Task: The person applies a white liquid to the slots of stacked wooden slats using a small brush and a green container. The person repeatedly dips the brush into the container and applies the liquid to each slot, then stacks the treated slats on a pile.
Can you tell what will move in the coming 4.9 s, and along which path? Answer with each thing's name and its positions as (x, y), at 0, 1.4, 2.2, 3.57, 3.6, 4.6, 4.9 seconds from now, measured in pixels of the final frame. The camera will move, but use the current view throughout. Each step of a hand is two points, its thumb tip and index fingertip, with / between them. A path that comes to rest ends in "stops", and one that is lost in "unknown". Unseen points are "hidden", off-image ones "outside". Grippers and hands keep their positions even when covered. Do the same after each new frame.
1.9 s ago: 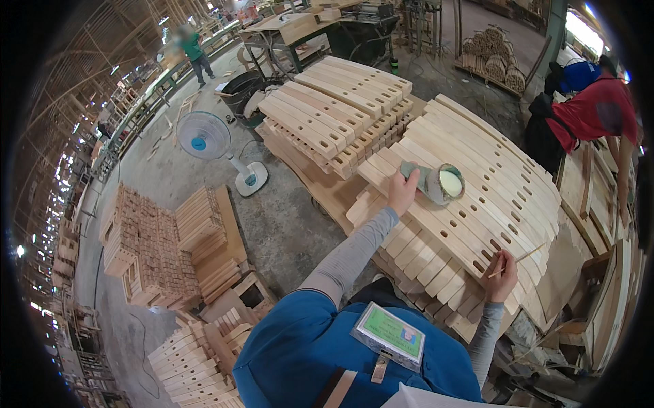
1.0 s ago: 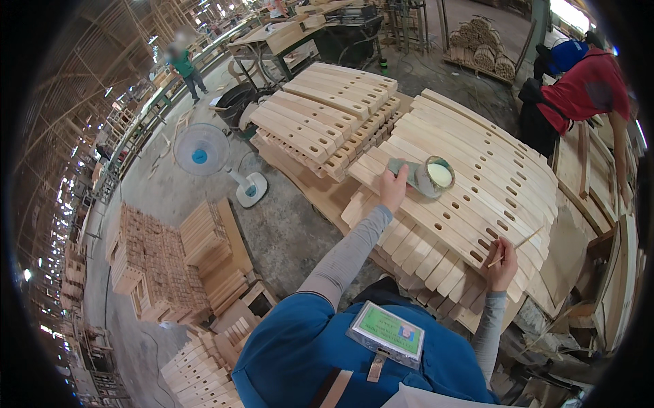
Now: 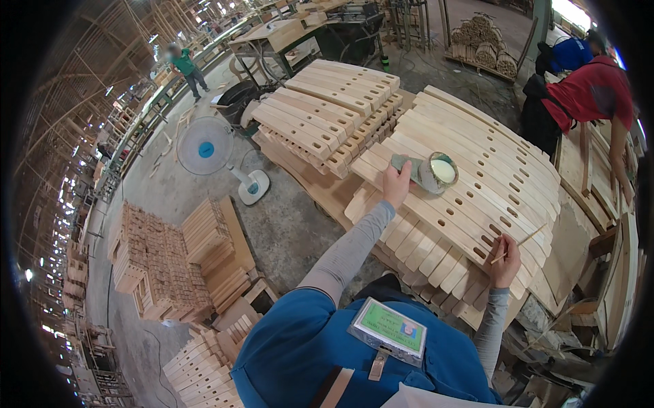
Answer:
green glue container: (428, 172) (421, 172) (409, 192) (411, 176) (413, 176) (407, 176) (407, 176)
thin wooden brush: (519, 243) (517, 166) (515, 125) (505, 183) stops
left hand: (408, 162)/(408, 157) (412, 166)/(415, 170) (394, 183)/(397, 182) (393, 167)/(396, 168) (393, 168)/(397, 168) (391, 168)/(392, 168) (389, 167)/(391, 165)
right hand: (502, 241)/(504, 236) (503, 171)/(506, 164) (486, 126)/(494, 135) (475, 196)/(480, 193) (477, 197)/(482, 193) (481, 197)/(481, 198) (482, 197)/(482, 199)

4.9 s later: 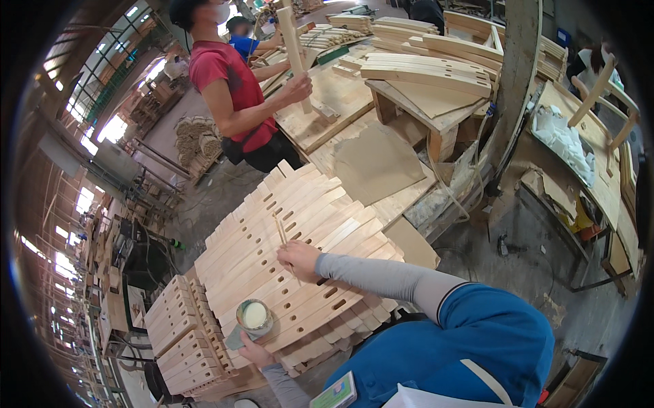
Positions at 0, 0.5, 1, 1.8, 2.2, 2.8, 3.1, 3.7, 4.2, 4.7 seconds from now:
thin wooden brush: (281, 231) (281, 231) (282, 230) (284, 231) (283, 235) (282, 233) (289, 247) (291, 243) (293, 243) (188, 257)
left hand: (239, 332)/(240, 328) (239, 333)/(243, 328) (238, 332)/(247, 329) (238, 331)/(243, 326) (239, 332)/(241, 327) (244, 331)/(245, 327) (236, 336)/(230, 332) (236, 340)/(226, 344) (208, 365)/(200, 363) (177, 357)/(157, 343)
right hand: (286, 264)/(288, 265) (286, 265)/(288, 264) (286, 265)/(288, 264) (287, 264)/(288, 264) (287, 265)/(289, 264) (289, 260)/(287, 259) (287, 260)/(283, 256) (291, 259)/(285, 253) (292, 257)/(286, 249) (203, 291)/(192, 276)

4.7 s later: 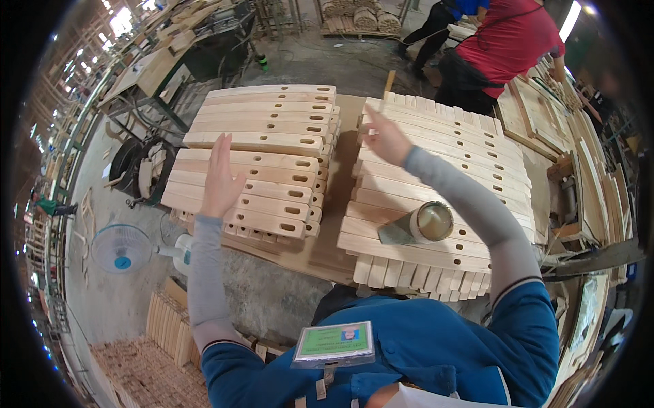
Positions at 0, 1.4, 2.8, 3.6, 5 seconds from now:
thin wooden brush: (386, 94) (314, 84) (534, 358) (546, 293) (541, 268)
bunch of slotted wooden slats: (266, 102) (245, 113) (532, 214) stops
bunch of slotted wooden slats: (257, 133) hidden hidden hidden (316, 95)
left hand: (233, 178)/(225, 140) (219, 152)/(214, 101) (527, 208)/(545, 222) (502, 110)/(534, 109) (288, 119)/(305, 71)
right hand: (361, 137)/(359, 111) (291, 107)/(287, 71) (536, 352)/(537, 350) (552, 286)/(555, 279) (538, 260)/(543, 250)

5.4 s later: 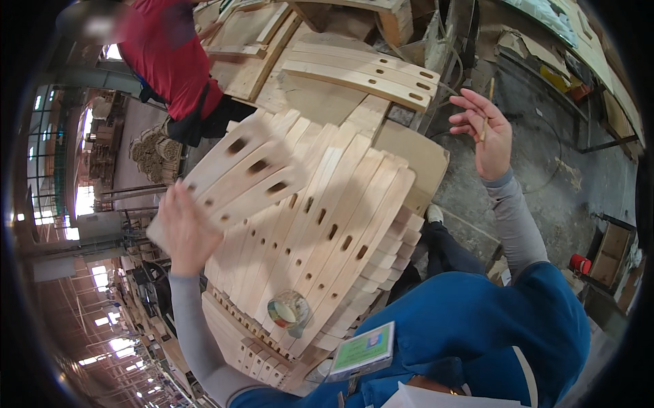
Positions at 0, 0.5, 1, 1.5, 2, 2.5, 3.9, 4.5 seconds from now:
green glue container: (290, 312) (290, 312) (290, 312) (290, 312) (290, 312) (290, 312) (255, 324) (240, 340)
thin wooden brush: (486, 110) (556, 129) (541, 115) (503, 94) (388, 132) (358, 212) hidden (240, 322)
bunch of slotted wooden slats: (231, 182) (339, 93) (339, 106) (333, 107) (333, 107) hidden hidden hidden
left hand: (209, 220)/(180, 182) (318, 104)/(344, 65) (320, 110)/(347, 82) (244, 138)/(241, 84) (244, 340)/(253, 330) (263, 339)/(284, 328) (267, 345)/(259, 334) (248, 353)/(240, 340)
right hand: (473, 111)/(465, 92) (547, 124)/(544, 111) (531, 111)/(527, 99) (491, 90)/(483, 75) (374, 142)/(355, 121) (340, 214)/(321, 194) (228, 87)/(218, 92) (237, 319)/(230, 317)

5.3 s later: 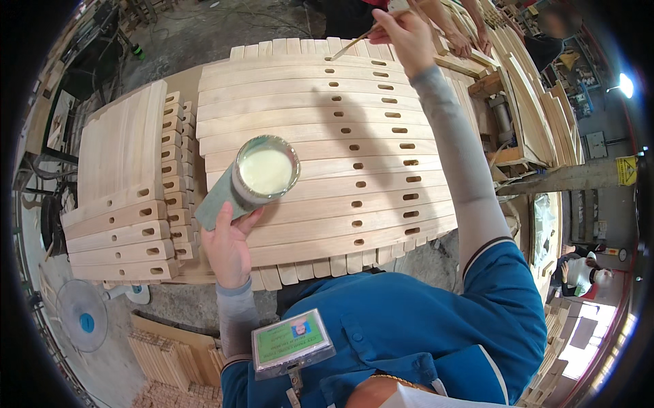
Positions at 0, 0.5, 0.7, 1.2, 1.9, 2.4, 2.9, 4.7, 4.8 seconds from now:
green glue container: (252, 180) (219, 179) (226, 175) (224, 176) (217, 183) (216, 191) (231, 188) (239, 175) (239, 175)
thin wooden brush: (363, 36) (334, 32) (339, 33) (348, 39) (354, 44) (337, 52) (375, 65) (369, 74) (369, 75)
left hand: (223, 206)/(223, 188) (199, 209)/(198, 192) (201, 206)/(201, 189) (198, 206)/(197, 190) (190, 216)/(188, 197) (187, 226)/(184, 202) (193, 219)/(191, 193) (211, 201)/(211, 184) (211, 201)/(211, 184)
right hand: (377, 16)/(379, 24) (330, 17)/(341, 21) (334, 13)/(344, 20) (338, 26)/(347, 33) (347, 25)/(356, 33) (330, 47)/(338, 43) (408, 51)/(398, 51) (360, 59)/(368, 66) (359, 62)/(367, 68)

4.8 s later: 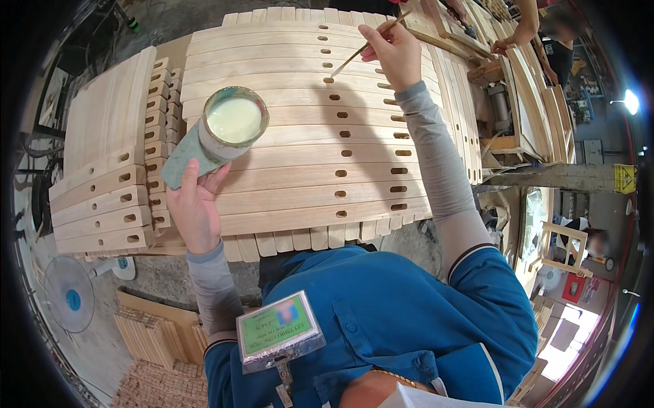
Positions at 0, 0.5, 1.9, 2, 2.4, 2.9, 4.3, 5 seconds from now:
green glue container: (221, 133) (212, 137) (239, 137) (230, 137) (222, 135) (294, 123) (270, 128) (321, 122)
thin wooden brush: (368, 44) (349, 44) (376, 69) (365, 67) (352, 70) (449, 129) (420, 84) (455, 117)
left hand: (191, 161)/(193, 144) (181, 167)/(182, 148) (207, 162)/(210, 147) (199, 165)/(201, 149) (189, 169)/(187, 148) (244, 149)/(242, 116) (235, 154)/(234, 135) (289, 139)/(287, 116)
right hand: (358, 30)/(367, 37) (333, 44)/(342, 41) (368, 60)/(372, 64) (351, 65)/(359, 68) (343, 66)/(354, 68) (460, 126)/(454, 118) (407, 78)/(414, 81) (438, 119)/(437, 114)

